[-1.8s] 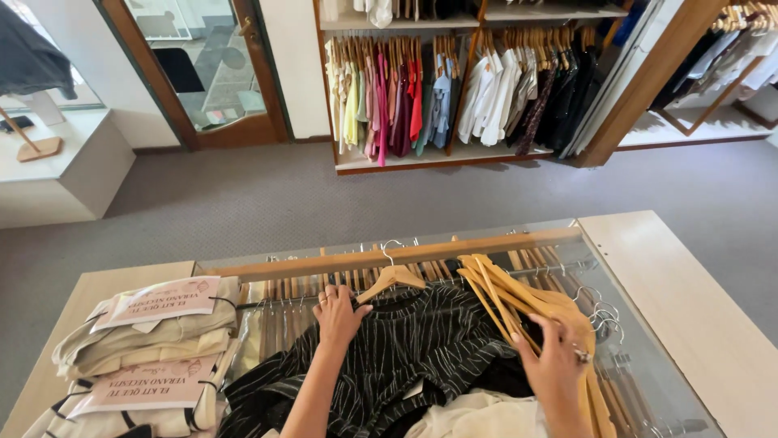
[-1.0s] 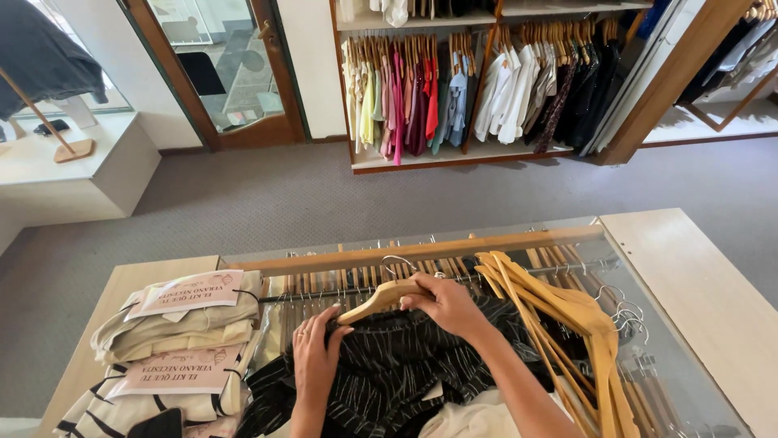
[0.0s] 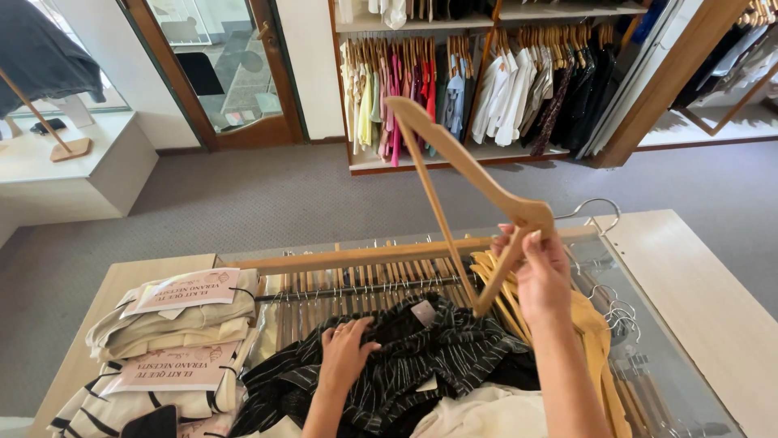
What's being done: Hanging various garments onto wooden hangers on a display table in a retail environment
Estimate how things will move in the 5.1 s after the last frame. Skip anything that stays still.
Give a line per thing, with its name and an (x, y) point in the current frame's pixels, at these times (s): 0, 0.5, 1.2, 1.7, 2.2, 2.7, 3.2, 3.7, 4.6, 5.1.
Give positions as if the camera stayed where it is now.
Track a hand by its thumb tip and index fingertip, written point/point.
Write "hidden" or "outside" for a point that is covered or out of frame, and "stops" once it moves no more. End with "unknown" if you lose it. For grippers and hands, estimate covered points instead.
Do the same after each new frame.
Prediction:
black top with thin white stripes: (407, 341) (410, 327) (404, 322) (396, 304) (390, 307) (398, 282) stops
black top with thin white stripes: (407, 380) (407, 380) (407, 380) (407, 380) (407, 380) (398, 373) (408, 339) (404, 333) (402, 298) (402, 298)
black textured top with white tag: (395, 417) (395, 417) (395, 417) (395, 417) (395, 417) (395, 417) (395, 417) (395, 417) (405, 386) (417, 358)
wooden hanger: (511, 219) (589, 316) (579, 316) stops
left hand: (379, 345)/(371, 318) (347, 307)/(347, 303) (352, 311)/(344, 305) (340, 321)/(335, 294) (357, 288)/(337, 290) (365, 428)/(363, 395) (359, 337)/(347, 327) (349, 305)/(346, 310) (361, 411)/(357, 411) (352, 397)/(349, 362)
right hand: (527, 236)/(521, 221) (621, 315)/(602, 328) (468, 298)/(476, 286) (454, 273)/(461, 267) (444, 275)/(452, 277) (470, 398)/(459, 375) (471, 306)/(471, 303) (466, 291)/(465, 286) (469, 357)/(469, 352) (478, 340)/(481, 343)

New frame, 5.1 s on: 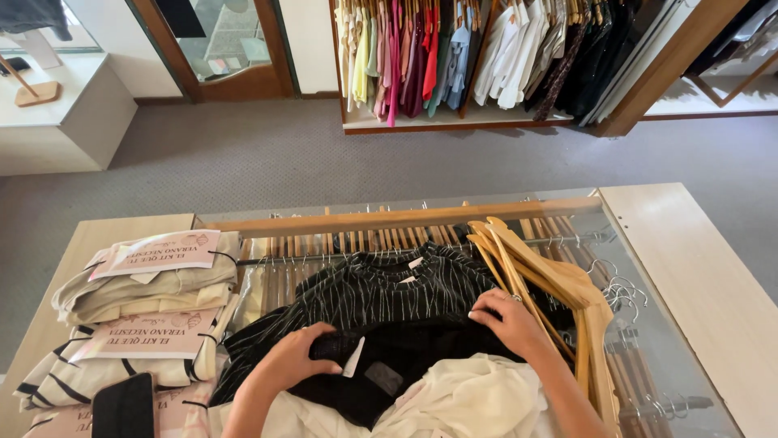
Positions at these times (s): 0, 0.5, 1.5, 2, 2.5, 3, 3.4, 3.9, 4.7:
black textured top with white tag: (407, 341) (402, 306) (393, 289) stops
black sheer top with grey tag: (371, 389) (371, 389) (397, 358) (399, 330) (409, 304) stops
white sheer top: (462, 389) (462, 389) (462, 389) (462, 389) (409, 385) (407, 342) (385, 320) stops
white T-shirt with pink tag: (316, 423) (316, 423) (316, 423) (316, 423) (316, 423) (316, 423) (413, 420) (407, 392) (416, 384)
left hand: (338, 369)/(335, 332) (341, 290)/(340, 283) (339, 366)/(338, 357) (342, 291)/(335, 290) (328, 401)/(330, 396) (337, 302)/(334, 297) (374, 419)/(372, 404) (330, 337)/(330, 340) (410, 356)/(411, 348)
right hand: (472, 314)/(474, 316) (472, 309)/(478, 303) (468, 323)/(468, 314) (451, 288)/(462, 275) (452, 347)/(457, 347) (478, 302)/(484, 293) (456, 395)/(462, 382) (500, 317)/(498, 330) (590, 327)/(614, 340)

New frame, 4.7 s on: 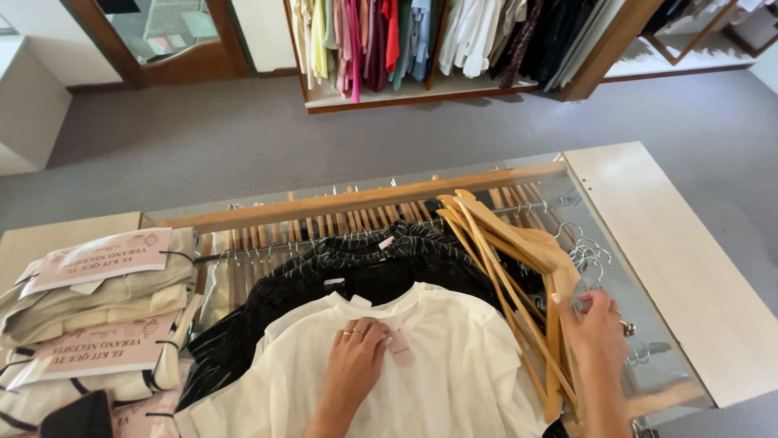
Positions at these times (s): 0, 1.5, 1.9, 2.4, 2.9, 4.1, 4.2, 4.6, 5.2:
white T-shirt with pink tag: (395, 365) (361, 382) (365, 390) (382, 405) (373, 406) (380, 408) (369, 405) (386, 413) (409, 392)
wooden hanger: (547, 263) (464, 240) (426, 245) (431, 273) (413, 285) (439, 341) (446, 348) (411, 358) (404, 432)
left hand: (386, 340)/(386, 332) (411, 390)/(408, 389) (410, 388)/(409, 384) (344, 371)/(329, 370) (318, 378)/(303, 369) (318, 354)/(323, 350) (298, 345)/(303, 343) (354, 385)/(337, 384) (365, 434)/(363, 407)
right hand: (559, 293)/(582, 303) (452, 271)/(442, 271) (431, 283)/(422, 290) (446, 303)/(440, 310) (432, 309)/(427, 315) (456, 341)/(462, 340) (454, 352)/(454, 343) (440, 372)/(429, 321) (538, 305)/(566, 316)

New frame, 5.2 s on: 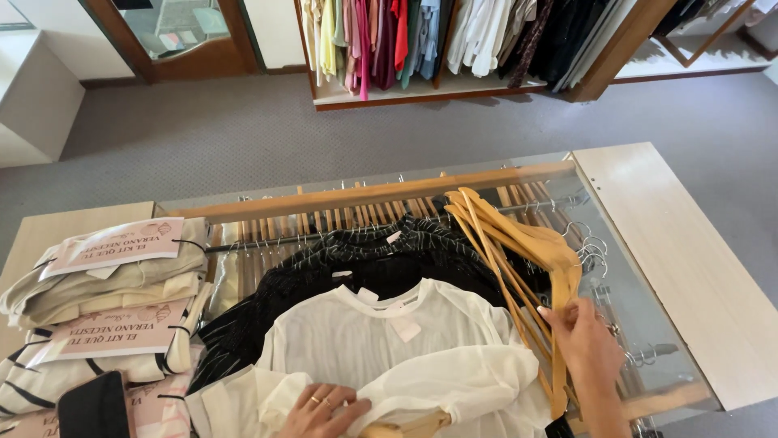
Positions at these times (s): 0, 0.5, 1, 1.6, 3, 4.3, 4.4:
black sheer top with grey tag: (389, 283) (389, 283) (389, 283) (389, 283) (396, 314) (378, 340) (375, 343)
white sheer top: (389, 335) (388, 338) (389, 348) (396, 341) (406, 379) stops
white T-shirt with pink tag: (413, 389) (206, 412) stops
wooden hanger: (552, 259) (565, 230) (458, 195) (433, 265) (431, 417) stops
wooden hanger: hidden (548, 256) (548, 256) (548, 256) (551, 258) (396, 234) (406, 253)
left hand: (369, 429)/(367, 403) (353, 334)/(353, 328) (359, 318)/(361, 324) (293, 327)/(292, 321) (361, 318)/(368, 295) (367, 341)/(359, 337) (353, 336)/(335, 333)
right hand: (543, 307)/(571, 318) (563, 274)/(559, 288) (446, 241)/(436, 241) (475, 281)/(485, 291) (557, 286)/(576, 298) (403, 277)/(397, 277) (415, 286)/(406, 284)

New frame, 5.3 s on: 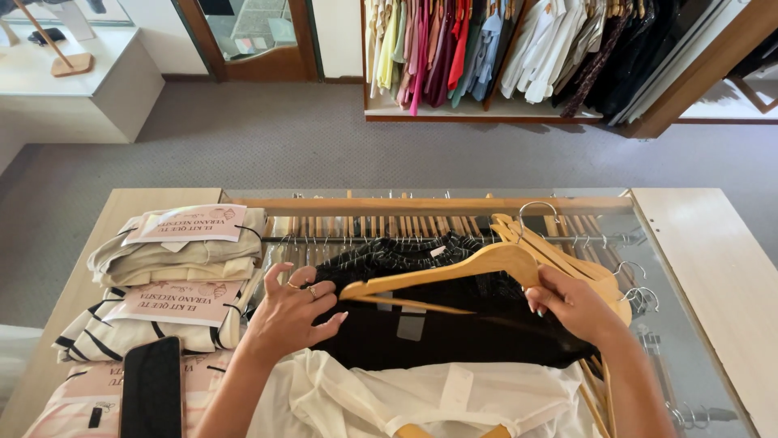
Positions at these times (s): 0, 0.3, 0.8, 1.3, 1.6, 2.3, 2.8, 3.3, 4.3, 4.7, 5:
black top with thin white stripes: (401, 264) (401, 264) (401, 264) (401, 264) (401, 264) (401, 264) (401, 264) (401, 264) (401, 264) (401, 264) (426, 305)
black textured top with white tag: (413, 292) (413, 292) (413, 292) (413, 292) (429, 309) (420, 320) (415, 306) (426, 321) (440, 363) (434, 357) (433, 355)
black sheer top with grey tag: (444, 338) (440, 339) (436, 376) stops
wooden hanger: (492, 268) (465, 283) (448, 395) (479, 394) stops
wooden hanger: (596, 290) (596, 290) (596, 290) (603, 295) (604, 296) (484, 286) (407, 276) (386, 257) (459, 406) (445, 398) (445, 398)
left hand: (345, 311)/(327, 305) (386, 321)/(380, 310) (375, 401)/(383, 379) (382, 329)/(380, 319) (392, 299)/(366, 287) (365, 285)/(360, 288) (372, 289)/(358, 285) (357, 287)/(344, 287) (397, 398)/(419, 375) (407, 380)/(405, 352) (402, 282)/(400, 273)
right hand: (531, 290)/(548, 301) (498, 299)/(503, 299) (483, 404)/(471, 400) (587, 342)/(618, 350) (599, 343)/(618, 351) (516, 303)/(520, 315) (445, 287)/(439, 268) (478, 311)/(475, 298) (511, 389)/(502, 372) (596, 334)/(615, 329) (610, 330)/(624, 350)

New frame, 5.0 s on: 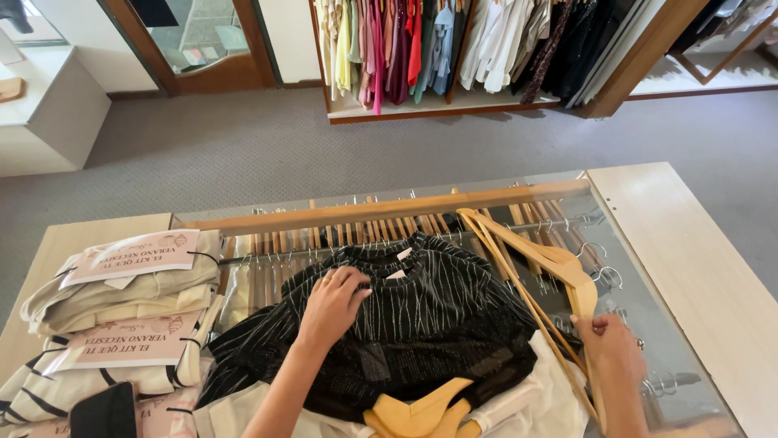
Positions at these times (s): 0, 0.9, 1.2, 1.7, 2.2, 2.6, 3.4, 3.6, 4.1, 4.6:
black top with thin white stripes: (379, 253) (379, 253) (379, 253) (379, 253) (379, 253) (379, 253) (397, 289) (386, 294) (393, 296) (405, 294)
black top with thin white stripes: (395, 310) (400, 321) (407, 311) (405, 312) (403, 343) stops
wooden hanger: (566, 280) (412, 208) (432, 254) (422, 264) (430, 401) (420, 387) stops
wooden hanger: hidden (556, 269) (556, 269) (556, 269) (556, 269) (560, 268) (536, 162) (471, 152) (435, 152) (396, 190)
left hand: (368, 291)/(366, 281) (365, 317)/(372, 313) (322, 318)/(333, 316) (335, 323)/(338, 298) (380, 374)/(377, 378) (377, 346)/(379, 336) (382, 272)/(374, 267) (383, 277)/(374, 256) (385, 276)/(378, 259) (379, 286)/(371, 279)
right hand: (577, 313)/(591, 330) (411, 247)/(405, 241) (465, 264)/(473, 267) (460, 277)/(462, 269) (467, 392)/(451, 379) (577, 308)/(600, 314) (492, 205)/(484, 203) (440, 200)/(433, 199) (424, 199)/(418, 198) (414, 232)/(411, 237)

